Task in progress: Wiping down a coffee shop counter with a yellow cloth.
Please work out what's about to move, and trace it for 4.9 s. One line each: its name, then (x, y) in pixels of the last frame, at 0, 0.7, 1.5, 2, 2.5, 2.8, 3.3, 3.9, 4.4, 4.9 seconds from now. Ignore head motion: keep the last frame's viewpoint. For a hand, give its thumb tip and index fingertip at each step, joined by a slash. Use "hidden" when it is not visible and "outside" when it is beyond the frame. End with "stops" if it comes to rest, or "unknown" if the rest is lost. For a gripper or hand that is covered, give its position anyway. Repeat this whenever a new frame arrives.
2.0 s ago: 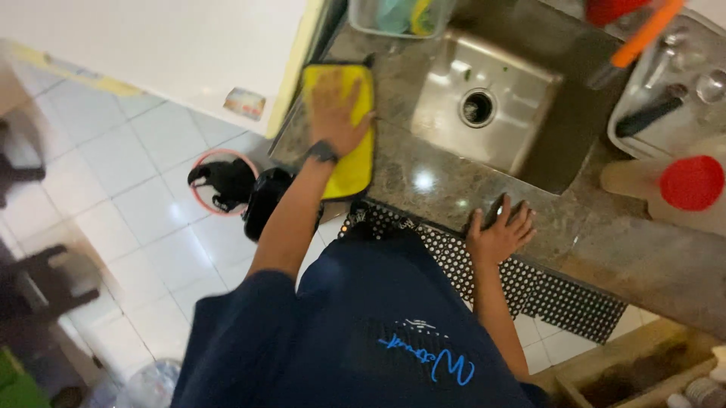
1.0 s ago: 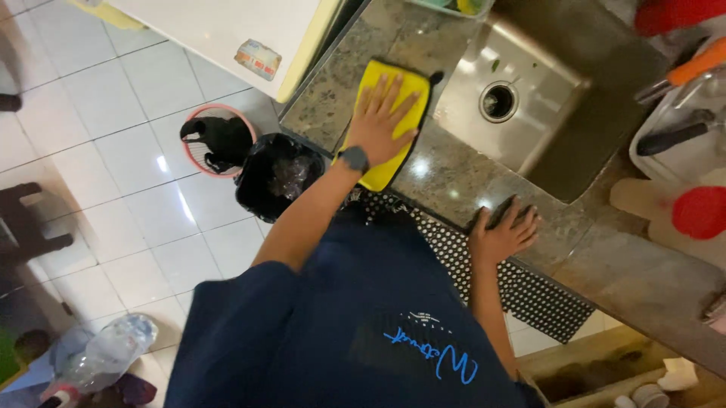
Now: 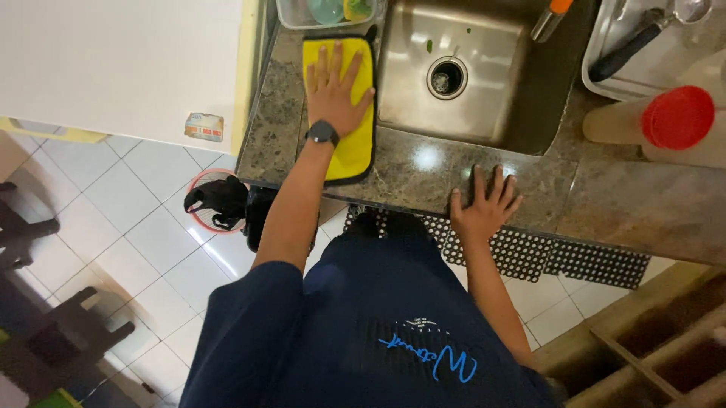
yellow cloth with black trim: (339, 108) (324, 157) (479, 186) (615, 213) (523, 197) (612, 207) (540, 203) (615, 208) (598, 205) (534, 198)
left hand: (371, 92)/(358, 53) (356, 153)/(345, 119) (434, 185)/(433, 161) (425, 197)/(418, 174) (430, 199)/(420, 177) (420, 203)/(401, 197) (422, 201)/(414, 218) (417, 198)/(417, 212) (424, 198)/(413, 211) (409, 214)/(401, 216)
right hand: (456, 190)/(476, 167) (454, 185)/(475, 162) (455, 189)/(469, 164) (591, 195)/(613, 175) (492, 197)/(507, 169) (591, 195)/(608, 176) (516, 201)/(525, 177) (587, 200)/(618, 180) (569, 193)/(590, 170) (510, 188)/(528, 161)

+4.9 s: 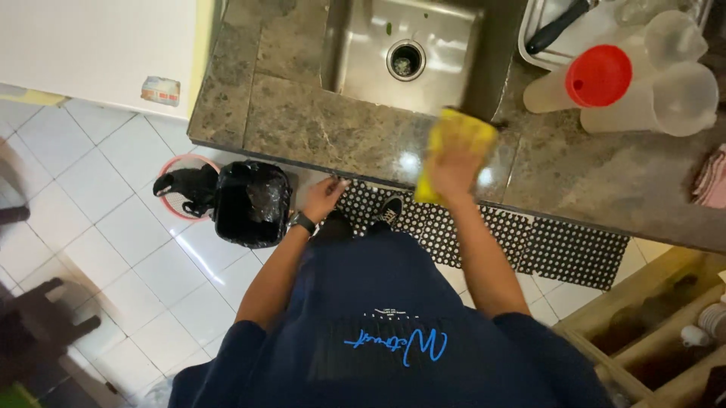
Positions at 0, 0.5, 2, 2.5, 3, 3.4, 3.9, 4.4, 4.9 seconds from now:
yellow cloth with black trim: (454, 155) (440, 157) (255, 145) (265, 132) (271, 117) (244, 125) (227, 138) (239, 142) (377, 151)
left hand: (343, 182)/(339, 187) (256, 162)/(259, 175) (239, 168)/(240, 185) (178, 125)/(158, 112) (188, 127)/(166, 112) (184, 133)/(163, 114) (189, 131)/(164, 113) (192, 129)/(165, 112) (181, 128)/(155, 111)
right hand: (431, 147)/(445, 119) (423, 146)/(435, 121) (239, 167)/(225, 140) (243, 139)/(230, 106) (237, 105)/(234, 70) (217, 118)/(203, 89) (204, 144)/(187, 116) (213, 145)/(199, 119) (355, 142)/(364, 112)

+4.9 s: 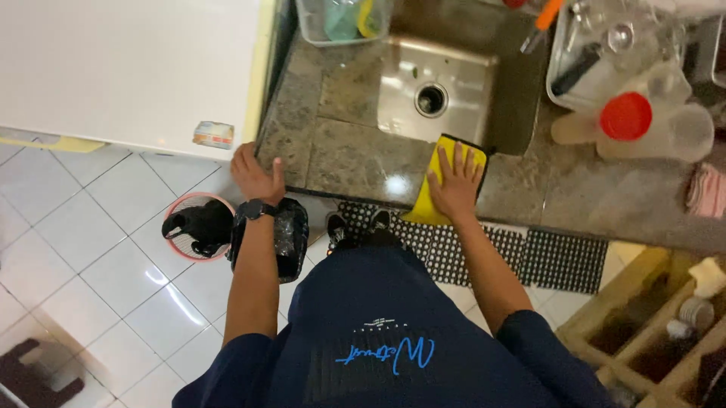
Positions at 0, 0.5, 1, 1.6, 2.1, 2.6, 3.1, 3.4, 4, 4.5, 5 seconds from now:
yellow cloth with black trim: (449, 181) (410, 176) (555, 203) (538, 196) (577, 197) (594, 202) (572, 197) (560, 198) (581, 205) (551, 200) (603, 211)
left hand: (282, 158)/(256, 142) (287, 150)/(267, 143) (377, 174)/(361, 162) (438, 176)/(425, 160) (445, 176)/(432, 163) (428, 175)/(423, 155) (435, 174)/(423, 154) (440, 172)/(427, 155) (440, 167)/(434, 151) (445, 176)/(430, 157) (465, 186)/(468, 166)
right hand: (428, 173)/(438, 147) (385, 182)/(388, 156) (540, 193)/(559, 177) (516, 195)/(527, 169) (556, 184)/(582, 164) (576, 193)/(597, 173) (550, 191)/(572, 170) (540, 196)/(554, 171) (559, 194)/(584, 177) (528, 196)/(538, 172) (595, 195)/(617, 185)

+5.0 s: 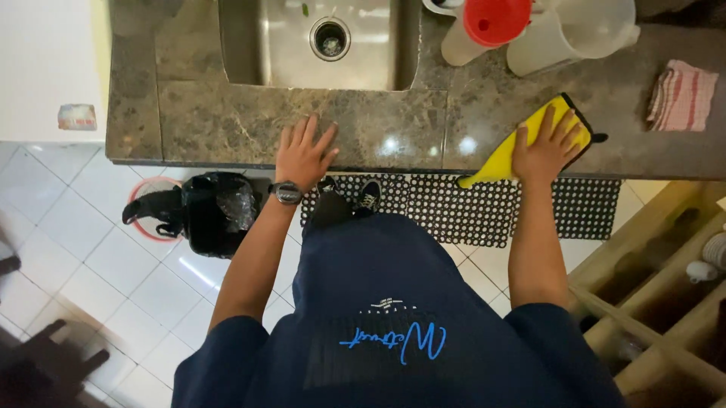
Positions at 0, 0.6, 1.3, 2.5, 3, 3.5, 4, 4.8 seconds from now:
yellow cloth with black trim: (533, 144) (483, 138) (440, 144) (484, 140) (485, 139) (440, 141) (424, 134) (382, 139)
left hand: (338, 149)/(333, 125) (336, 147)/(331, 123) (332, 144)/(323, 124) (333, 150)/(320, 125) (332, 148)/(314, 127) (384, 193)/(376, 189) (370, 186)/(363, 178) (420, 154)/(414, 115)
right hand: (518, 126)/(550, 106) (460, 137)/(475, 107) (414, 149)/(421, 119) (457, 128)/(481, 99) (452, 125)/(483, 95) (414, 142)/(424, 109) (392, 133)/(409, 97) (491, 131)/(520, 116)

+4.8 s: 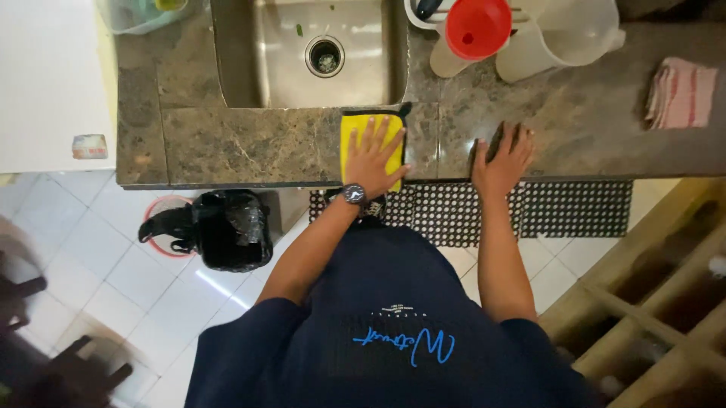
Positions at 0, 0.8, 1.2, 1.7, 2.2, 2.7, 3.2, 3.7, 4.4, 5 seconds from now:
yellow cloth with black trim: (372, 152) (356, 151) (291, 146) (285, 146) (254, 149) (276, 137) (306, 145) (279, 153) (336, 145) (267, 156)
left hand: (410, 165)/(402, 128) (391, 168)/(388, 132) (330, 138)/(307, 106) (317, 130)/(293, 106) (315, 152)/(285, 125) (335, 130)/(300, 102) (365, 155)/(354, 123) (343, 152)/(326, 130) (378, 162)/(359, 121) (314, 146)/(273, 119)

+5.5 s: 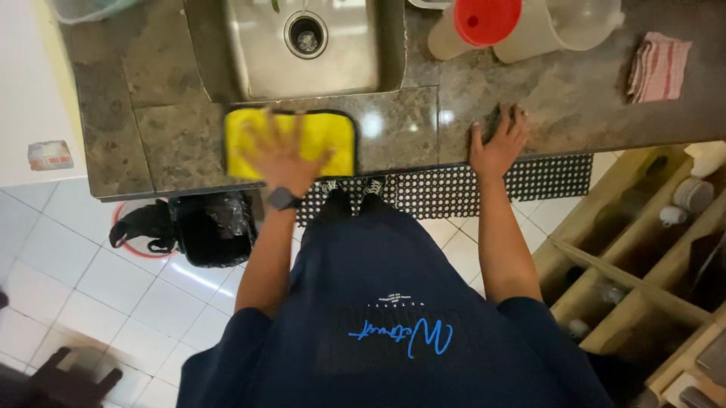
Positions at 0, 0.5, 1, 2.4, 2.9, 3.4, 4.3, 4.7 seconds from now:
yellow cloth with black trim: (290, 144) (354, 134) (278, 139) (261, 137) (318, 142) (400, 137) (361, 142) (468, 125)
left hand: (332, 144)/(304, 110) (392, 148)/(374, 108) (312, 115)/(270, 105) (303, 116)/(254, 106) (359, 144)/(325, 113) (442, 161)/(419, 114) (351, 155)/(337, 129) (365, 150)/(356, 129)
right hand: (475, 121)/(501, 105) (474, 122)/(504, 105) (476, 121)/(503, 104) (481, 127)/(511, 109) (477, 131)/(507, 109) (479, 130)/(506, 110) (420, 157)/(427, 132) (512, 133)/(532, 117)

